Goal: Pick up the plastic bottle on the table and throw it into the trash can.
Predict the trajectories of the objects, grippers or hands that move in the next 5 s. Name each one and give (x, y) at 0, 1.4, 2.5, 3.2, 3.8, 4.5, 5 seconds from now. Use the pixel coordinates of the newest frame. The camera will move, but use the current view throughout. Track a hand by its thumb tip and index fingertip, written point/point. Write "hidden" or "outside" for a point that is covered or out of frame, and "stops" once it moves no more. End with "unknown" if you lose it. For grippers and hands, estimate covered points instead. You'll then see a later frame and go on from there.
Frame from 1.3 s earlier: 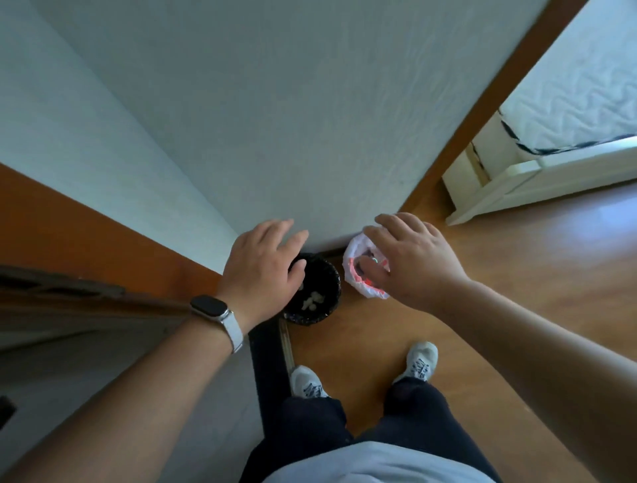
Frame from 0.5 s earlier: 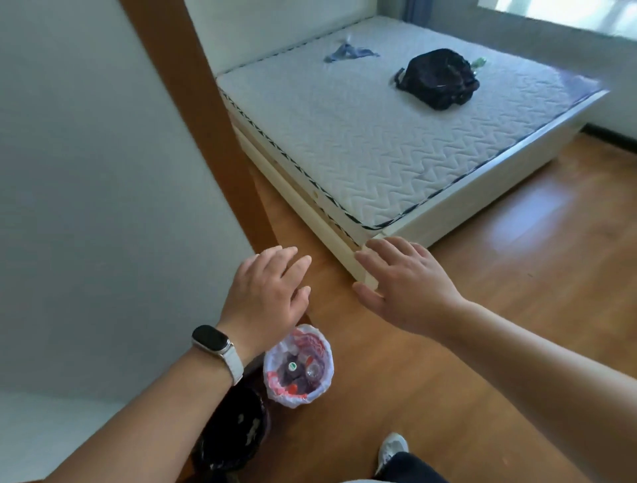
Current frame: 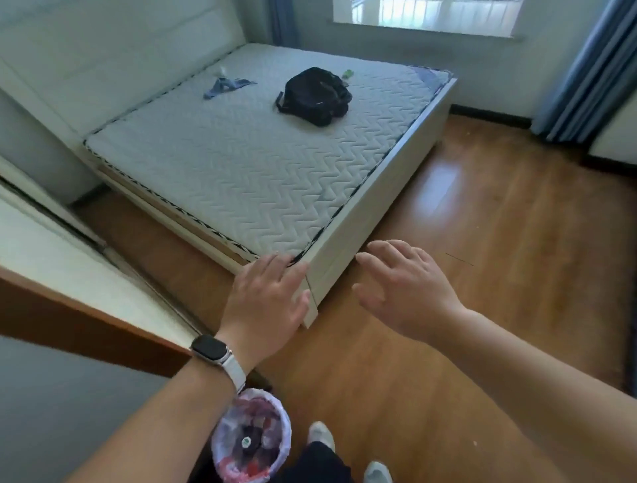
left hand: (303, 294)/(301, 266) (434, 91)/(442, 74) outside outside outside outside outside
right hand: (360, 287)/(365, 262) (504, 76)/(520, 68) outside outside outside outside outside

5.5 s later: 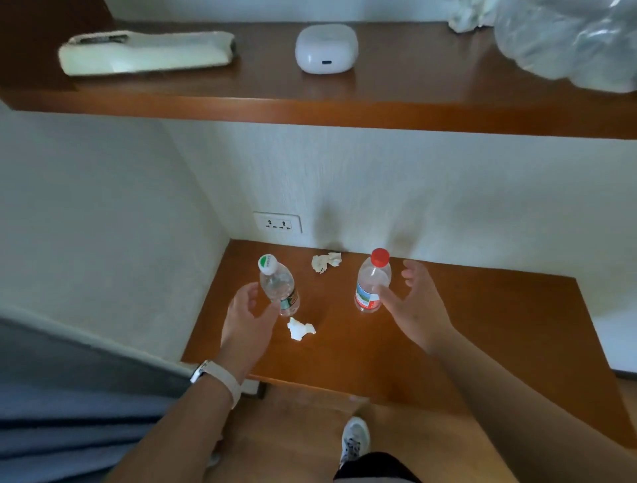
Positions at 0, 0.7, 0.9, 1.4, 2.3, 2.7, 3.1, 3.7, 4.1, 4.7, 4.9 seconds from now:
clear plastic bottle with green label and white cap: (280, 286) (285, 277) (300, 266) (371, 287) outside outside outside outside hidden hidden hidden
clear plastic bottle with red label and red cap: (372, 282) (371, 274) (378, 274) (444, 339) outside outside outside outside hidden hidden hidden
left hand: (279, 298)/(258, 280) (293, 271)/(277, 256) (308, 261)/(299, 245) (381, 287)/(383, 257) outside outside outside outside unknown
right hand: (375, 286)/(403, 261) (361, 266)/(371, 260) (364, 263)/(382, 250) (429, 318)/(467, 311) outside outside outside unknown

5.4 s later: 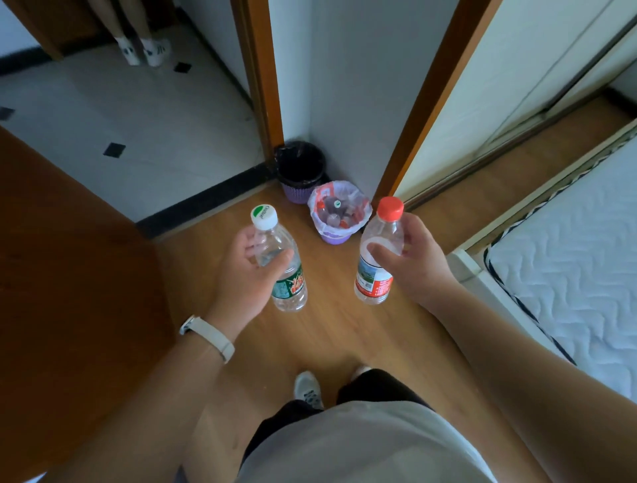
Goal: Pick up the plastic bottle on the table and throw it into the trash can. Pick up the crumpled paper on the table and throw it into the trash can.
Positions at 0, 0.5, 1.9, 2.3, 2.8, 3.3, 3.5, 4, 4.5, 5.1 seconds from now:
clear plastic bottle with green label and white cap: (280, 259) (292, 148) (332, 166) (336, 187) (338, 161) (338, 161) (338, 161) hidden hidden hidden
clear plastic bottle with red label and red cap: (379, 252) (353, 169) (355, 184) (348, 200) (351, 175) (351, 175) (351, 175) hidden hidden hidden
left hand: (288, 252)/(264, 230) (294, 165)/(277, 149) (336, 177)/(333, 171) (336, 198)/(336, 193) (334, 169)/(337, 159) (337, 98)/(347, 91) (342, 80)/(356, 74) (410, 106)/(433, 100) (532, 240)/(565, 233) outside
right hand: (370, 243)/(387, 218) (346, 167)/(360, 156) (354, 187)/(365, 187) (347, 203)/(361, 201) (352, 183)/(363, 179) (359, 111)/(372, 115) (367, 91)/(383, 98) (436, 134)/(463, 143) (553, 322)/(590, 339) outside

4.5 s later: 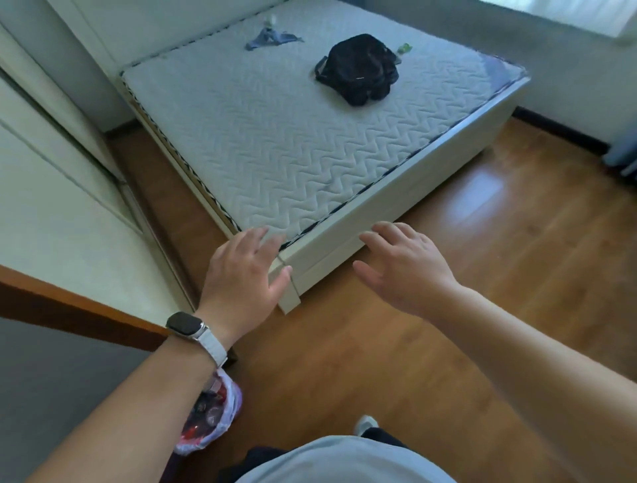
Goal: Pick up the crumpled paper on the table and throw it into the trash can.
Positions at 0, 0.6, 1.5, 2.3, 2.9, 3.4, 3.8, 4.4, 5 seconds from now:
left hand: (286, 268)/(278, 241) (402, 210)/(403, 183) (471, 104)/(480, 95) outside outside outside outside outside outside
right hand: (356, 263)/(361, 236) (494, 224)/(505, 211) (532, 115)/(547, 118) outside outside outside outside outside outside

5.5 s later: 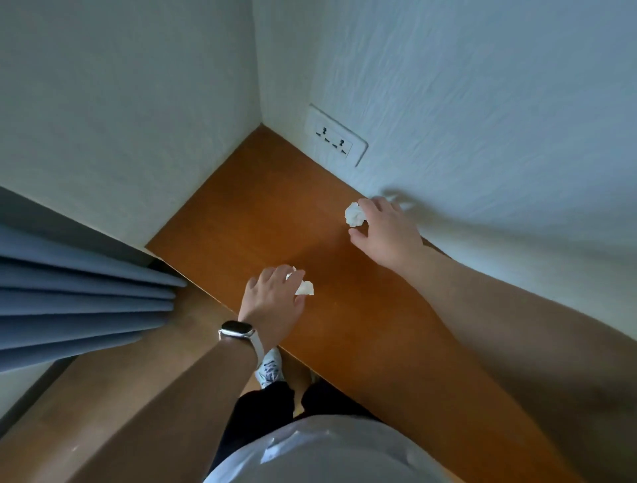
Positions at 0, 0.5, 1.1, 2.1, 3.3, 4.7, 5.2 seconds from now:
small crumpled white paper: (303, 286) (299, 286) (319, 282) outside outside outside outside
crumpled off-white paper: (356, 214) (353, 230) (389, 254) outside outside outside outside
left hand: (302, 289)/(301, 264) (295, 291)/(296, 274) (319, 288)/(317, 267) outside outside outside outside
right hand: (352, 229)/(361, 207) (357, 239)/(357, 226) (390, 268)/(392, 251) outside outside unknown

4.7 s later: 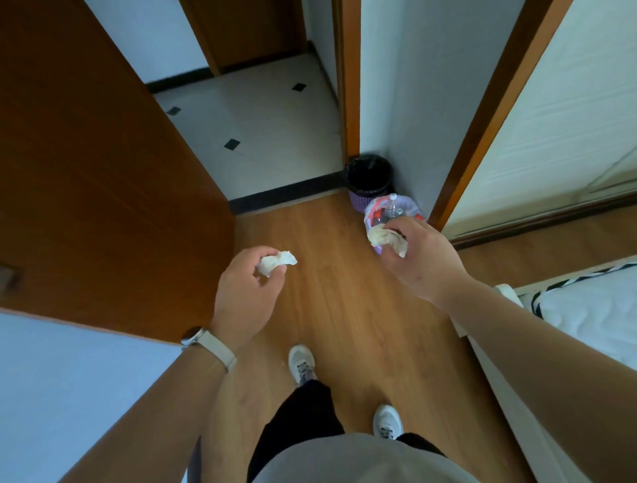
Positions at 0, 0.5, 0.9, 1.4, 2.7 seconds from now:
small crumpled white paper: (276, 262) (246, 137) (256, 104) (311, 69) (363, 168)
crumpled off-white paper: (387, 239) (325, 137) (324, 105) (361, 77) (375, 176)
left hand: (284, 266)/(282, 253) (250, 139)/(249, 132) (259, 105)/(259, 100) (313, 70)/(314, 67) (362, 169)/(364, 166)
right hand: (378, 246)/(384, 227) (323, 142)/(325, 130) (322, 110)/(324, 99) (361, 80)/(362, 75) (377, 176)/(382, 173)

